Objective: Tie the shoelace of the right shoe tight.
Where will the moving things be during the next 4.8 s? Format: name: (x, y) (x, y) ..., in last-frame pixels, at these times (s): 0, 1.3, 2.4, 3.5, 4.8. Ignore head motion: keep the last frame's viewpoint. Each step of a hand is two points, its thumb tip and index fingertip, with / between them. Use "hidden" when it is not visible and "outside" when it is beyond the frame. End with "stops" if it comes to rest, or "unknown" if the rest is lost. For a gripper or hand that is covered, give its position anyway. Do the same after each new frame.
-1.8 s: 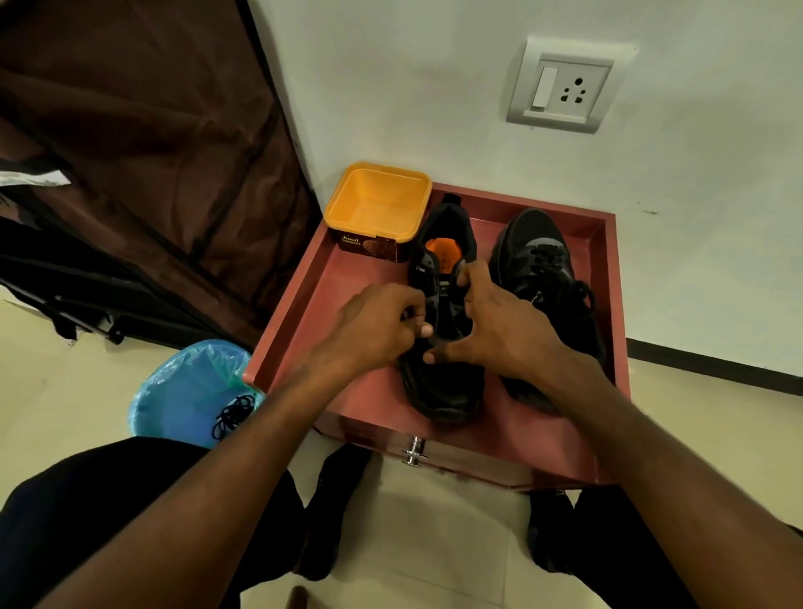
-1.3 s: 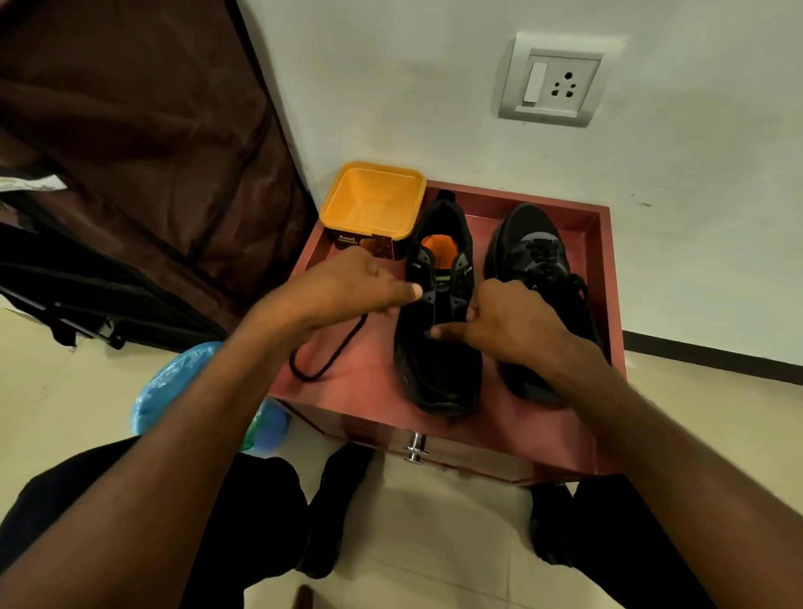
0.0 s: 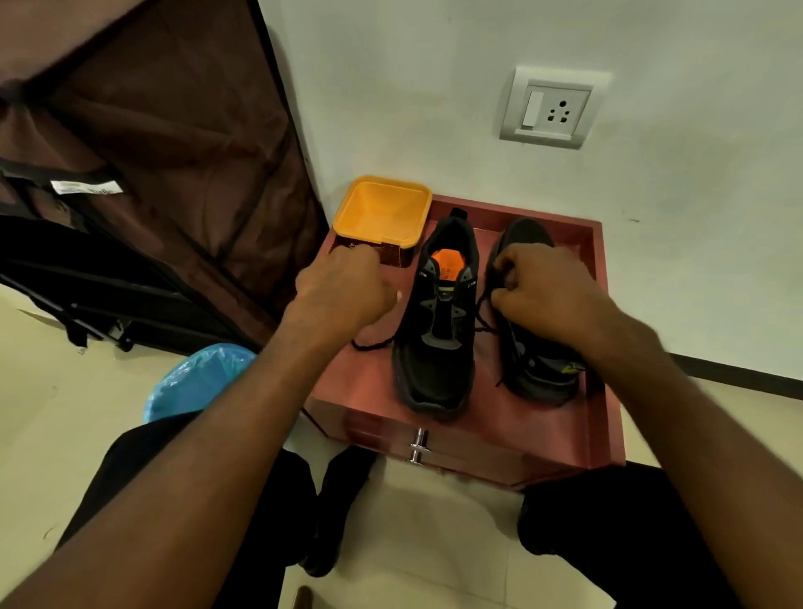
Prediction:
black shoelace: (389, 340) (448, 323) (412, 316) (485, 303) (465, 321)
left hand: (397, 294)/(368, 283) (451, 312)/(431, 327) (464, 283)/(500, 232) (427, 329)/(424, 310) (406, 320)/(392, 323)
right hand: (501, 296)/(502, 279) (454, 305)/(467, 340) (488, 225)/(468, 286) (591, 177)/(566, 164) (453, 290)/(463, 290)

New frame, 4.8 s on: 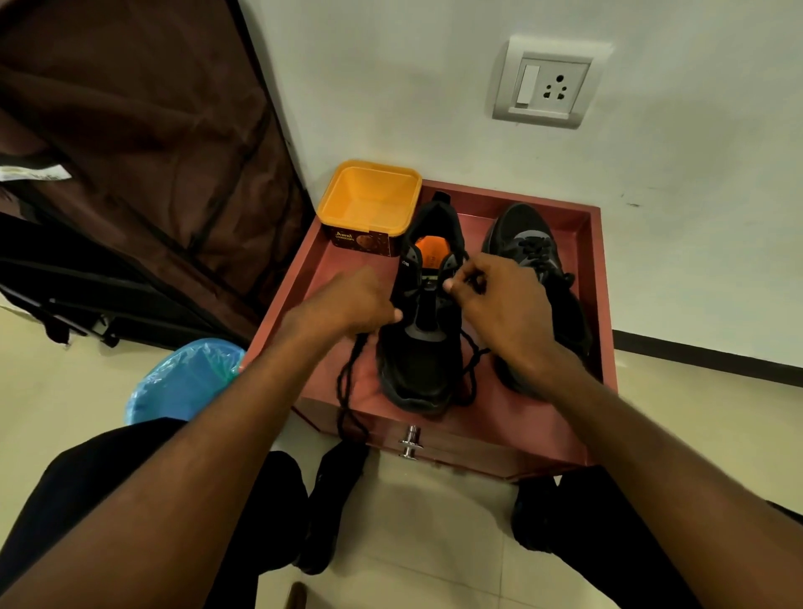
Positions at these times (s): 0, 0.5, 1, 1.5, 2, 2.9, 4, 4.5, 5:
black shoelace: (457, 314) (450, 305) (458, 318) (434, 324) (426, 318) (430, 313) (426, 313) (425, 309) (415, 316)
left hand: (395, 313)/(380, 317) (413, 312)/(394, 308) (361, 324)/(352, 313) (426, 323)/(396, 322) (418, 312)/(396, 323) (425, 306)/(410, 310) (423, 314)/(406, 310) (419, 304)/(406, 306) (408, 297)/(400, 302)
right hand: (444, 281)/(455, 281) (448, 272)/(441, 286) (468, 275)/(462, 281) (438, 296)/(432, 292) (428, 296)/(426, 292) (431, 303)/(427, 294) (430, 298)/(425, 289) (435, 308)/(423, 296) (422, 333)/(421, 293)

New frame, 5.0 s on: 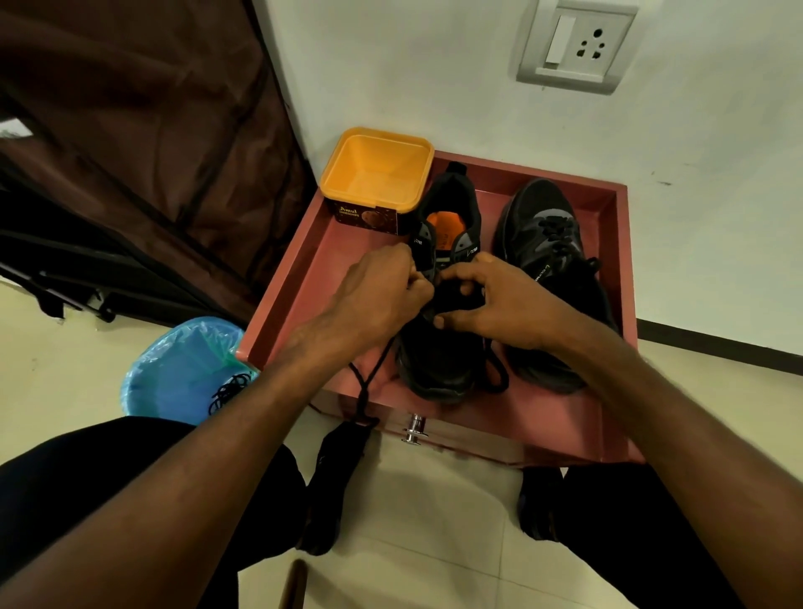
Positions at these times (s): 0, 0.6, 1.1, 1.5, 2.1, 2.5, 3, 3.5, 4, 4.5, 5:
black shoelace: (424, 301) (425, 304) (408, 291) (410, 296) (401, 310) (403, 297) (402, 304) (405, 297) (390, 288) (391, 299) (416, 281)
left hand: (417, 280)/(408, 285) (430, 290)/(413, 285) (428, 215)/(417, 219) (426, 206)/(421, 213) (421, 290)/(408, 290) (414, 246)/(406, 257) (426, 292)/(409, 296) (402, 262)/(395, 272) (390, 264)/(389, 261) (396, 273)/(376, 284) (461, 199)/(469, 223)
right hand: (432, 320)/(431, 276) (432, 330)/(433, 275) (430, 329)/(436, 270) (434, 330)/(436, 273) (432, 331)/(434, 277) (437, 332)/(437, 279) (436, 334)/(438, 278) (441, 335)/(452, 292) (436, 334)/(440, 287) (401, 304)/(420, 307) (465, 244)/(459, 242)

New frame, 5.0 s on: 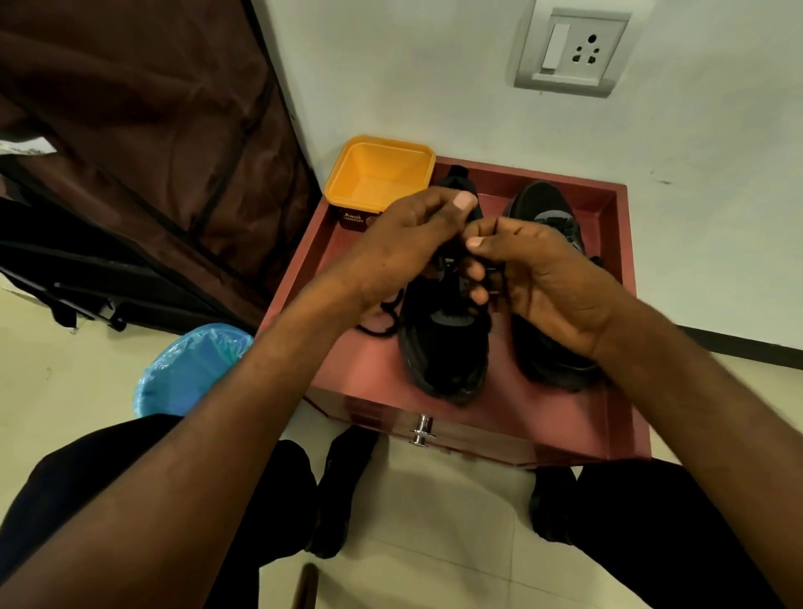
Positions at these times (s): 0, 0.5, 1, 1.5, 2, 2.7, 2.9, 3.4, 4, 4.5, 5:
black shoelace: (420, 283) (444, 272) (408, 292) (408, 315) (398, 336) (392, 357) (396, 360) (397, 356) (393, 363) (394, 364) (388, 356)
left hand: (463, 203)/(471, 225) (396, 275)/(405, 268) (383, 349)/(368, 354) (453, 272)/(447, 273) (442, 258)/(445, 270) (468, 284)/(470, 281) (460, 282)/(473, 274) (451, 274)/(461, 274) (457, 284)/(469, 271) (460, 285)/(462, 286) (461, 293)/(468, 290)
right hand: (468, 246)/(461, 244) (537, 212)/(529, 205) (499, 240)/(493, 239) (469, 251)/(468, 253) (486, 294)/(449, 251) (493, 293)/(478, 275) (496, 294)/(482, 276) (496, 298)/(481, 277) (494, 299)/(478, 278) (488, 298)/(476, 277) (488, 294)/(474, 277)

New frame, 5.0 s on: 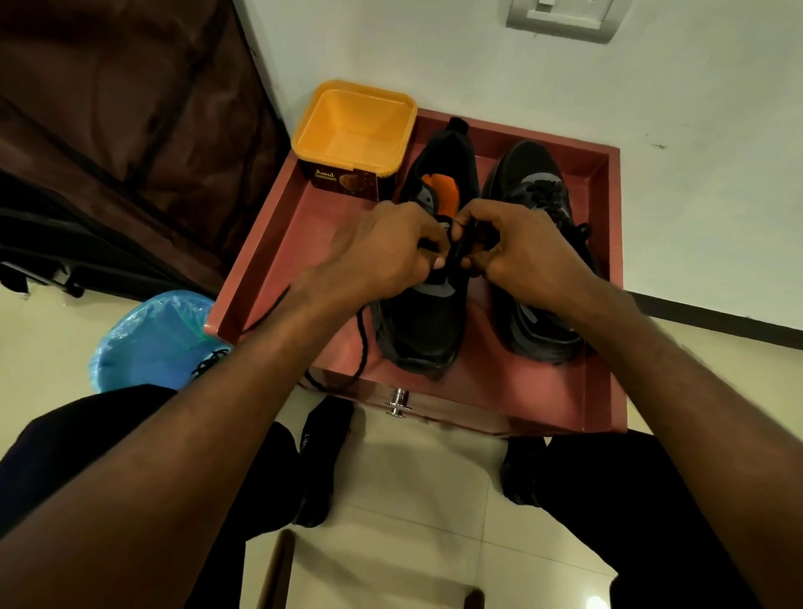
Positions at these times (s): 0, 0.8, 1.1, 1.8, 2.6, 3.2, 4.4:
black shoelace: (361, 326) (373, 345) (391, 333) (388, 321) (439, 264) (458, 257) (480, 243)
left hand: (441, 260)/(449, 257) (447, 252)/(448, 254) (460, 250)/(460, 265) (447, 256)/(449, 268) (422, 230)/(441, 230) (423, 231)/(437, 236) (415, 235)/(432, 242)
right hand: (470, 262)/(456, 242) (468, 262)/(454, 232) (477, 248)/(485, 228) (464, 261)/(468, 263) (519, 194)/(523, 175) (468, 253)/(474, 233) (525, 208)/(527, 212)

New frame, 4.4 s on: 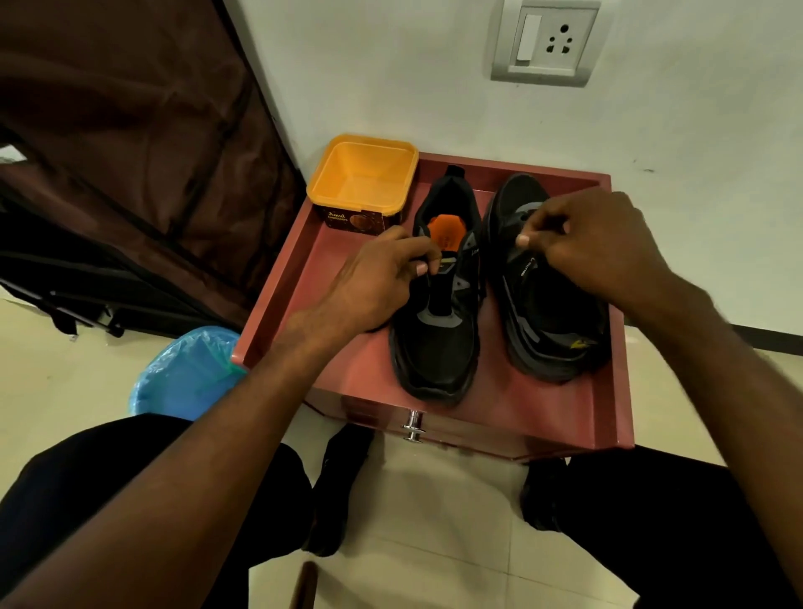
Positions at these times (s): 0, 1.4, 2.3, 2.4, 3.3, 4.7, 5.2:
black shoelace: (477, 270) (443, 296) (411, 287) (426, 280) (394, 282) (428, 275) (444, 271)
left hand: (417, 265)/(433, 271) (405, 296)/(421, 278) (409, 240)/(406, 252) (418, 228)/(430, 257) (436, 205)/(425, 215) (433, 244)/(435, 239) (405, 274)/(446, 248)
right hand: (515, 236)/(518, 239) (468, 291)/(463, 290) (471, 290)/(450, 292) (454, 278)/(432, 276) (439, 252)/(434, 255) (461, 259)/(450, 254) (459, 263)/(452, 259)

